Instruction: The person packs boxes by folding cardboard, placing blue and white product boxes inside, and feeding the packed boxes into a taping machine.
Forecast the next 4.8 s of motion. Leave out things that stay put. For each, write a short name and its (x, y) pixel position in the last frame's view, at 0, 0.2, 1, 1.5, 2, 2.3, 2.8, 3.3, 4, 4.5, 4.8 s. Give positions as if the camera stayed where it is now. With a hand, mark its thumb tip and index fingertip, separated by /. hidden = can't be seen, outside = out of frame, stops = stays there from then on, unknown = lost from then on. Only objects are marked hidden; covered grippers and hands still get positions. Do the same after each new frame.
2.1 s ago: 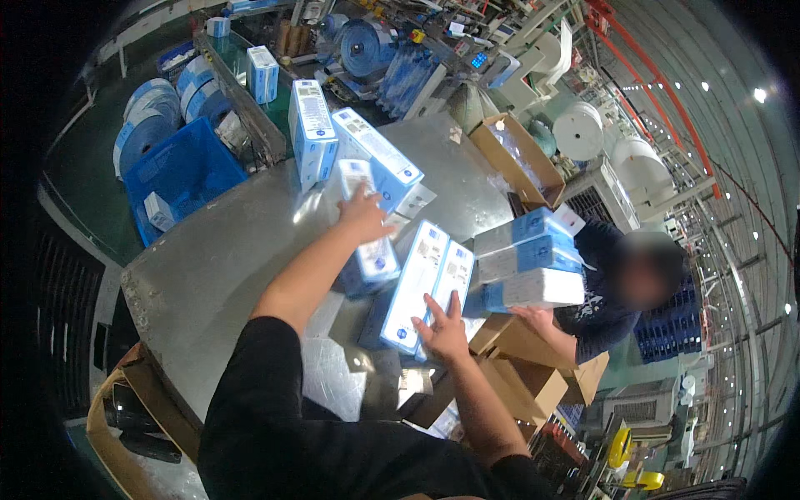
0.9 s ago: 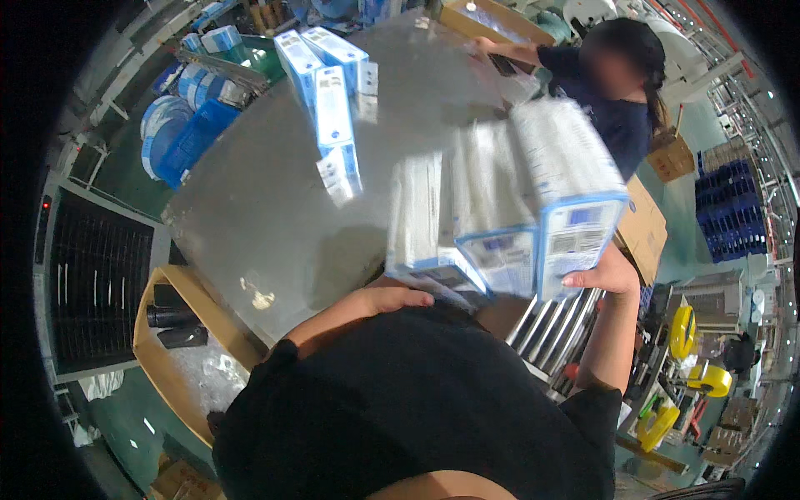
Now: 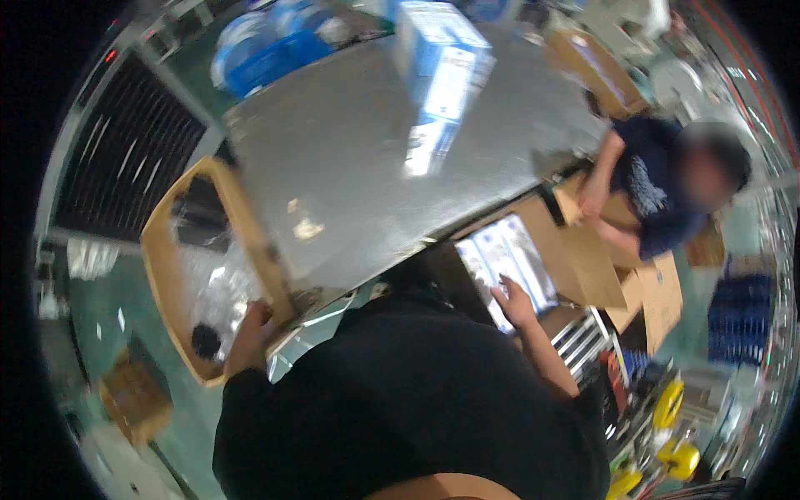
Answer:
brown cardboard carton: (506, 269) (506, 269) (506, 269) (509, 290) (505, 284) (487, 295) (555, 337) (582, 375) (592, 383) hidden hidden
brown cardboard carton: hidden hidden hidden hidden hidden hidden hidden hidden (446, 445) (435, 438) (461, 428)
small clear plastic bag: hidden (253, 299) (490, 275) (518, 295) hidden hidden hidden hidden hidden hidden hidden
left hand: (259, 305)/(255, 306) (266, 310)/(265, 312) (451, 273)/(455, 248) (463, 264)/(471, 238) (479, 281)/(493, 260) (456, 274)/(461, 237) (531, 341)/(545, 317) (581, 369)/(594, 358) (490, 325)/(500, 315) (493, 308)/(498, 299) (473, 318)/(491, 307)
right hand: (493, 293)/(505, 281) (492, 318)/(497, 314) (487, 275)/(489, 272) (518, 307)/(521, 294) (539, 294)/(552, 279) (484, 329)/(506, 316) (559, 349)/(577, 345) (588, 388)/(599, 394) (448, 420)/(459, 427) (436, 422)/(432, 420) (465, 470)/(462, 467)

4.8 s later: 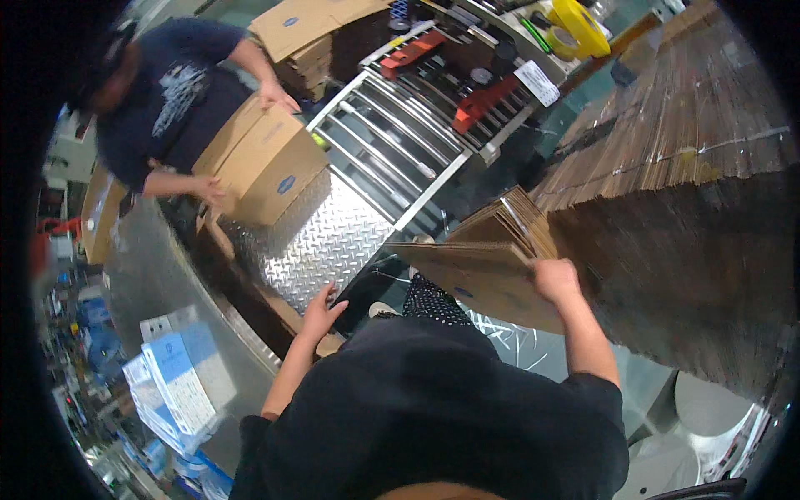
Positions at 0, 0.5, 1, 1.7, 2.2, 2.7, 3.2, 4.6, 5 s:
brown cardboard carton: (481, 278) (382, 258) (310, 292) (314, 244) (282, 258) (303, 220) (268, 294) (234, 363) (234, 363)
bunch of three blue and white product boxes: hidden hidden hidden (166, 388) (166, 388) (166, 388) (166, 388) (243, 430) (156, 427)
left hand: (345, 305)/(331, 281) (258, 308)/(252, 301) (248, 305)/(249, 316) (342, 303)/(328, 271) (238, 297)/(228, 298) (242, 284)/(260, 263) (249, 311)/(241, 317) (269, 440)/(272, 426) (242, 430)/(228, 414)
right hand: (534, 274)/(533, 272) (547, 189)/(548, 172) (373, 253)/(373, 251) (315, 173)/(305, 155) (366, 212)/(384, 188) (398, 161)/(384, 140) (351, 293)/(344, 289) (249, 391)/(258, 379) (206, 351)/(189, 336)

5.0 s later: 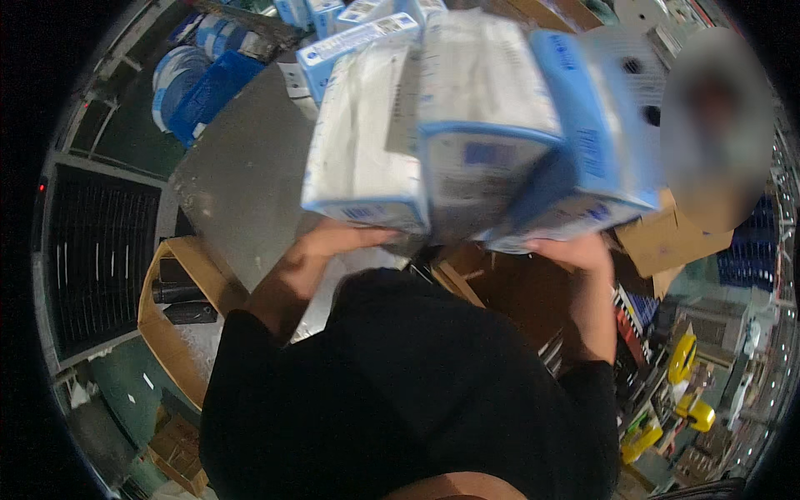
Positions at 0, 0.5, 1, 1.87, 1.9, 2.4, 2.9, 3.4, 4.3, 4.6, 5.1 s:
brown cardboard carton: (506, 297) (506, 297) (506, 297) (506, 297) (506, 297) (506, 297) (506, 297) (506, 297) (519, 275) (511, 271) (506, 266)
bunch of three blue and white product boxes: (481, 144) (503, 275) (492, 260) (492, 260) (492, 260) (492, 260) (492, 260) hidden hidden hidden hidden
bunch of three blue and white product boxes: hidden hidden (347, 55) (347, 55) (347, 55) (354, 40) (366, 74) (361, 220) (503, 284) (495, 273) (511, 267)
small clear plastic bag: hidden hidden (241, 353) (417, 257) (430, 251) hidden hidden hidden hidden hidden hidden
left hand: (389, 240)/(395, 205) (330, 216)/(324, 199) (246, 361)/(244, 365) (393, 245)/(390, 219) (411, 246)/(410, 219) (342, 19)/(310, 28) (362, 63)/(351, 27) (321, 211)/(324, 207) (443, 278)/(433, 255) (444, 262)/(438, 233) (459, 283)/(480, 252)
right hand: (531, 253)/(531, 214) (526, 272)/(536, 255) (497, 245)/(502, 232) (432, 251)/(433, 245) (440, 251)/(442, 248) (505, 295)/(510, 287) (468, 197)/(469, 186) (406, 232)/(411, 217) (539, 310)/(558, 266) (522, 310)/(532, 282) (551, 274)/(567, 256)

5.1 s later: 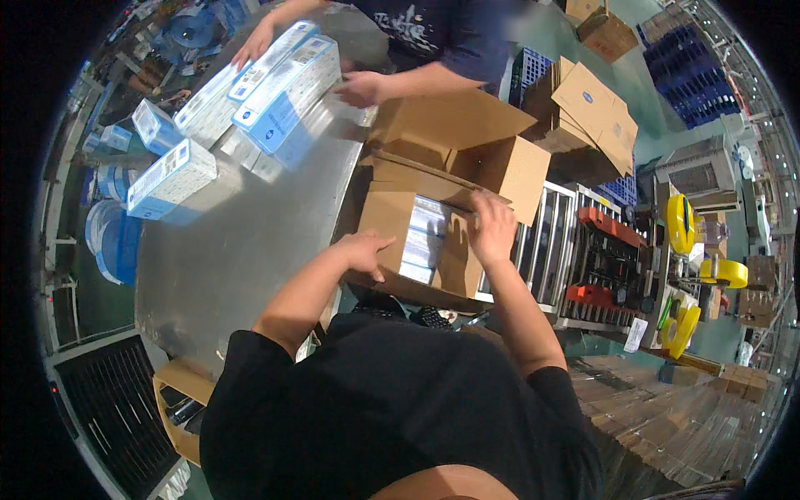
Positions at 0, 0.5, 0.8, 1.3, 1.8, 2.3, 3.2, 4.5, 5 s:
brown cardboard carton: (425, 237) (407, 251) (468, 256) (562, 239) (581, 238) (601, 241) hidden hidden hidden
brown cardboard carton: hidden hidden hidden hidden hidden (501, 396) (529, 406) (502, 262) (481, 276)
left hand: (379, 281)/(389, 240) (369, 262)/(349, 225) (448, 303)/(429, 258) (552, 264)/(555, 224) (586, 271)/(594, 235) (418, 301)/(415, 280) (433, 313)/(452, 273) (428, 331)/(407, 279) (453, 296)/(473, 271)
right hand: (469, 223)/(474, 196) (446, 286)/(457, 254) (490, 270)/(506, 244) (589, 251)/(604, 242) (518, 349)/(536, 350) (483, 377)/(494, 373) (569, 436)/(573, 434) (494, 328)/(506, 322) (539, 282)/(552, 254)

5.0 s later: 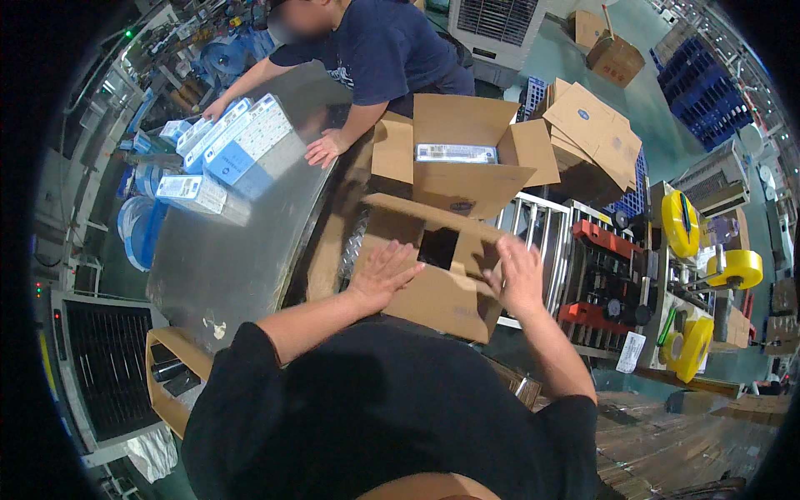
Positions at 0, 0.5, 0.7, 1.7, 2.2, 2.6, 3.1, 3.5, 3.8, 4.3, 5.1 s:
brown cardboard carton: (428, 266) (372, 254) (432, 251) (361, 234) stops
bunch of three blue and white product boxes: hidden hidden hidden (183, 165) (208, 154) (240, 154) (221, 241) (216, 236) (219, 161) (379, 248) (354, 231)
left hand: (402, 287)/(416, 259) (291, 220)/(287, 217) (331, 221)/(350, 226) (238, 222)/(236, 177) (220, 131)/(205, 125) (229, 145)/(215, 142) (208, 250)/(222, 253) (202, 264)/(212, 256) (227, 257)/(236, 228) (285, 253)/(277, 239) (262, 287)/(255, 280)
right hand: (490, 274)/(500, 241) (454, 284)/(461, 283) (522, 297)/(532, 276) (372, 277)/(377, 253) (324, 251)/(326, 235) (294, 192)/(305, 186) (264, 233)/(275, 240) (255, 246)/(261, 220) (293, 199)/(296, 160) (396, 233)/(402, 212) (274, 182)/(272, 163)

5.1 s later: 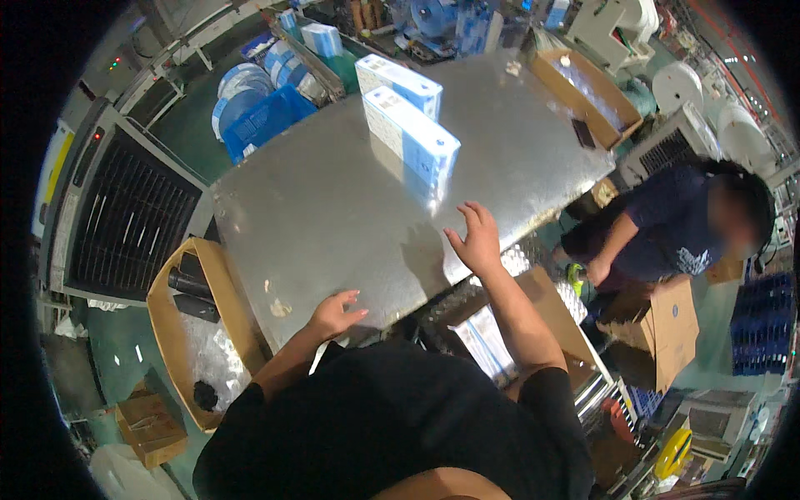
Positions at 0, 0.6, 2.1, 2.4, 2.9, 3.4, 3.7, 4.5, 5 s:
bunch of three blue and white product boxes: (406, 125) (395, 112) (369, 214) (371, 269) (537, 262) (512, 349) (515, 349) (508, 332) (502, 362)
left hand: (365, 314)/(356, 293) (379, 163)/(377, 148) (368, 240)/(372, 223) (335, 268)/(340, 265) (423, 319)/(457, 297) (418, 347)/(416, 334) (318, 333)/(315, 322) (268, 376)/(265, 373) (206, 345)/(206, 337)
right hand: (451, 231)/(462, 210) (432, 236)/(444, 210) (399, 300)/(407, 276) (411, 296)/(415, 287) (563, 361)/(583, 312) (518, 373)/(541, 338) (524, 377)/(562, 350) (511, 356)/(536, 351) (487, 401)/(501, 391)

